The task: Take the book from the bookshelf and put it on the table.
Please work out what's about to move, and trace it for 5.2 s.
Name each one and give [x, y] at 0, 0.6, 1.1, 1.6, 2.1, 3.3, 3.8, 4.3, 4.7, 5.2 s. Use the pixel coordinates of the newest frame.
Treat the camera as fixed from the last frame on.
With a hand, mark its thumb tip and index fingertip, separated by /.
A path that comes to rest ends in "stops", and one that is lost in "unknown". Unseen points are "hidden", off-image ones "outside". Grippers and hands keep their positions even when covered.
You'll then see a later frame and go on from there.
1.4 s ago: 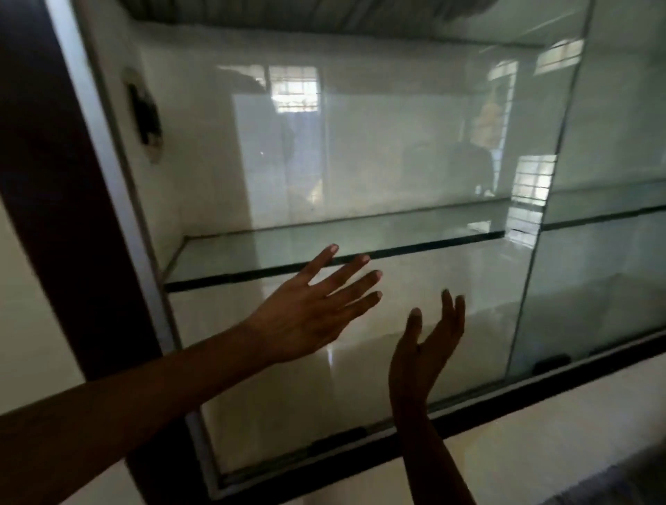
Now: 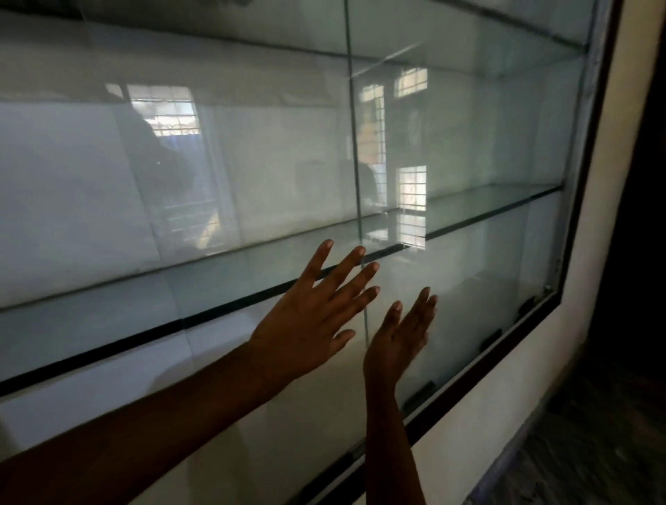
sliding glass cabinet door: [333, 156] [406, 131] [422, 126] [434, 151] [455, 139] outside stops
left hand: [356, 323]/[376, 272] [422, 291]/[439, 247] [385, 304]/[384, 259] [355, 229]/[321, 184] [373, 206]/[340, 172] outside outside outside outside outside
right hand: [406, 306]/[428, 288] [451, 277]/[469, 268] [400, 309]/[423, 281] [304, 334]/[373, 318] [332, 325]/[386, 309] outside outside outside outside outside

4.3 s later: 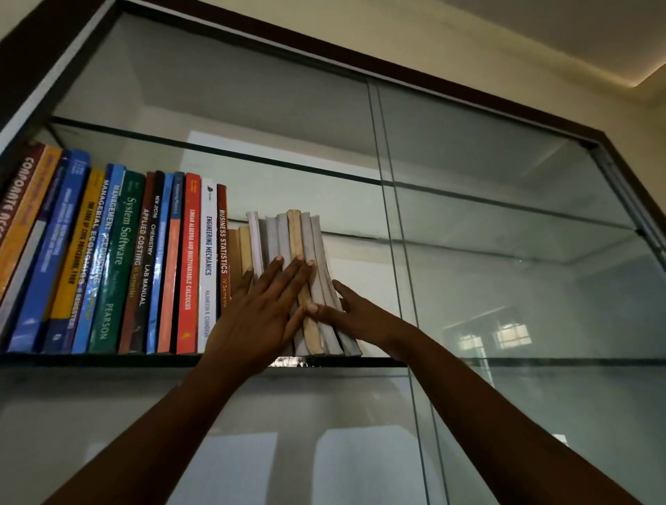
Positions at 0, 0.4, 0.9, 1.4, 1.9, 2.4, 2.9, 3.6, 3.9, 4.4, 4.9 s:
cream Jurisprudence and Legal Theory book: [335, 292] [342, 284] [367, 265] [388, 278] [397, 282] [398, 282] [391, 432] hidden hidden hidden hidden
salmon-pink Administrative Law book: [324, 286] [324, 286] [324, 286] [312, 245] [347, 270] [357, 249] [239, 411] hidden hidden hidden hidden
left hand: [307, 302]/[305, 262] [305, 301]/[302, 269] [382, 297]/[382, 264] [343, 285]/[301, 243] [359, 308]/[320, 263] [359, 285]/[343, 242] [211, 410]/[215, 350] unknown
right hand: [303, 302]/[321, 276] [347, 289]/[351, 275] [388, 248]/[381, 252] [391, 269]/[394, 261] [401, 272]/[404, 265] [401, 271]/[403, 264] [408, 425]/[392, 394] unknown

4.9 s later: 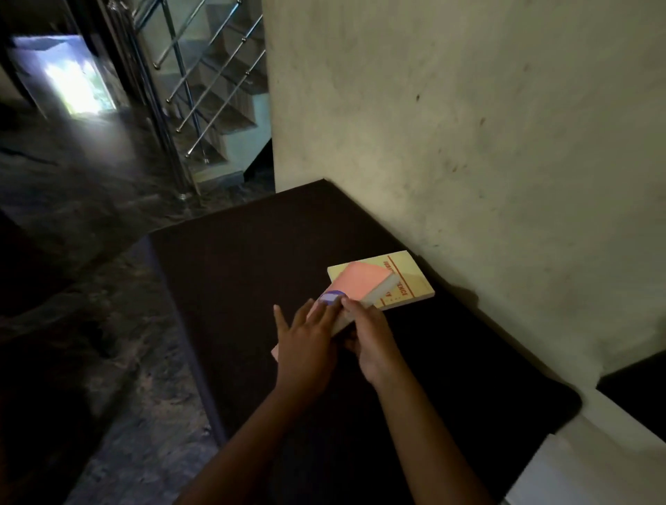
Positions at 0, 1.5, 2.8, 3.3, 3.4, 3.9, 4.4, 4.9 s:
salmon-pink Administrative Law book: [343, 297] [386, 289] stops
left hand: [342, 331]/[339, 289] [312, 375]/[304, 355] unknown
right hand: [340, 298]/[339, 295] [352, 303]/[351, 274] unknown

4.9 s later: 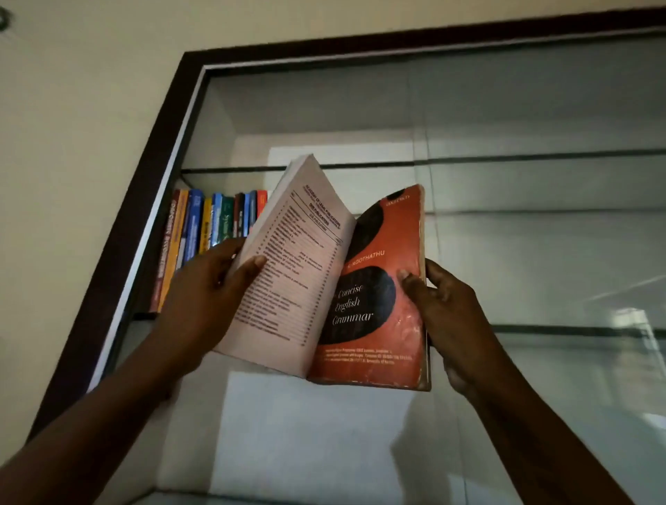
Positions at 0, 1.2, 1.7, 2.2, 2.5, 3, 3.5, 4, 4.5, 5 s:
orange and black Concise English Grammar book: [373, 292] outside outside outside outside outside outside outside outside hidden
purple paperback book: [289, 271] hidden hidden hidden outside outside outside outside outside hidden
right hand: [397, 268]/[390, 262] outside outside outside unknown

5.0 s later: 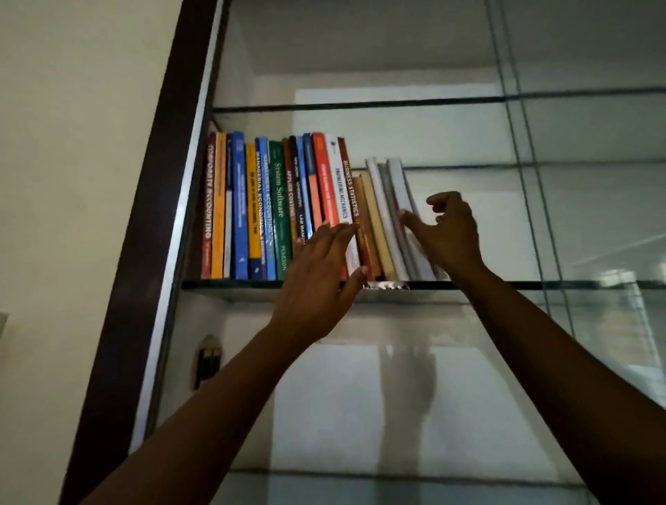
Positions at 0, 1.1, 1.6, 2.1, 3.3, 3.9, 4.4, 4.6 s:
cream and red Law of Criminal Procedure book: [409, 219] [427, 225] [430, 225] [436, 224] [474, 178] [210, 451] hidden hidden
dark blue textbook with black back cover: [398, 221] [398, 221] [417, 227] [428, 213] [429, 172] outside hidden hidden
left hand: [367, 265]/[354, 219] [402, 184]/[378, 153] [414, 187]/[406, 155] [420, 207]/[407, 163] [395, 144]/[369, 111] outside/[15, 407] unknown
right hand: [399, 214]/[424, 204] [434, 222]/[436, 218] [437, 220]/[439, 217] [446, 217]/[448, 214] [500, 159]/[491, 160] [165, 479]/[183, 451] unknown

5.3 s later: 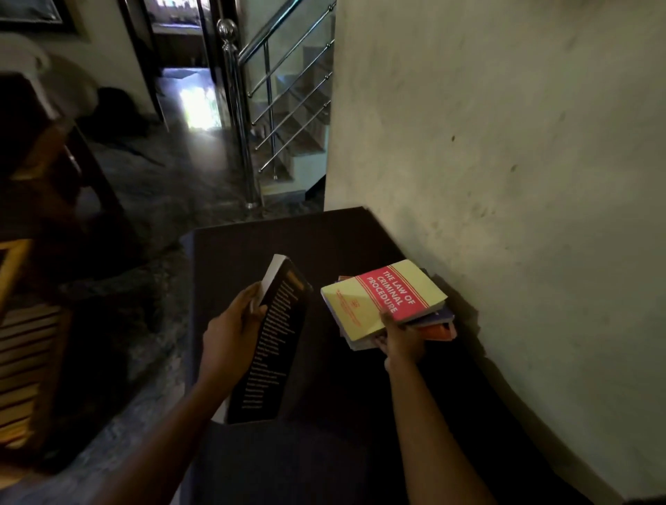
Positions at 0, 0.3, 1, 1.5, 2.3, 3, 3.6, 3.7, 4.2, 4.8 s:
cream and red Law of Criminal Procedure book: [383, 299] [386, 299] [414, 307] [414, 307] [414, 307] hidden hidden hidden hidden hidden
dark blue textbook with black back cover: [265, 342] [273, 339] [332, 325] [370, 309] [359, 313] hidden hidden hidden hidden hidden
left hand: [262, 302]/[258, 277] [274, 303]/[268, 277] [287, 329]/[277, 308] [297, 398]/[282, 360] [317, 405]/[326, 384] unknown
right hand: [380, 311]/[387, 320] [381, 312]/[385, 335] [348, 312]/[345, 310] [388, 321]/[383, 326] [457, 441]/[460, 421] unknown

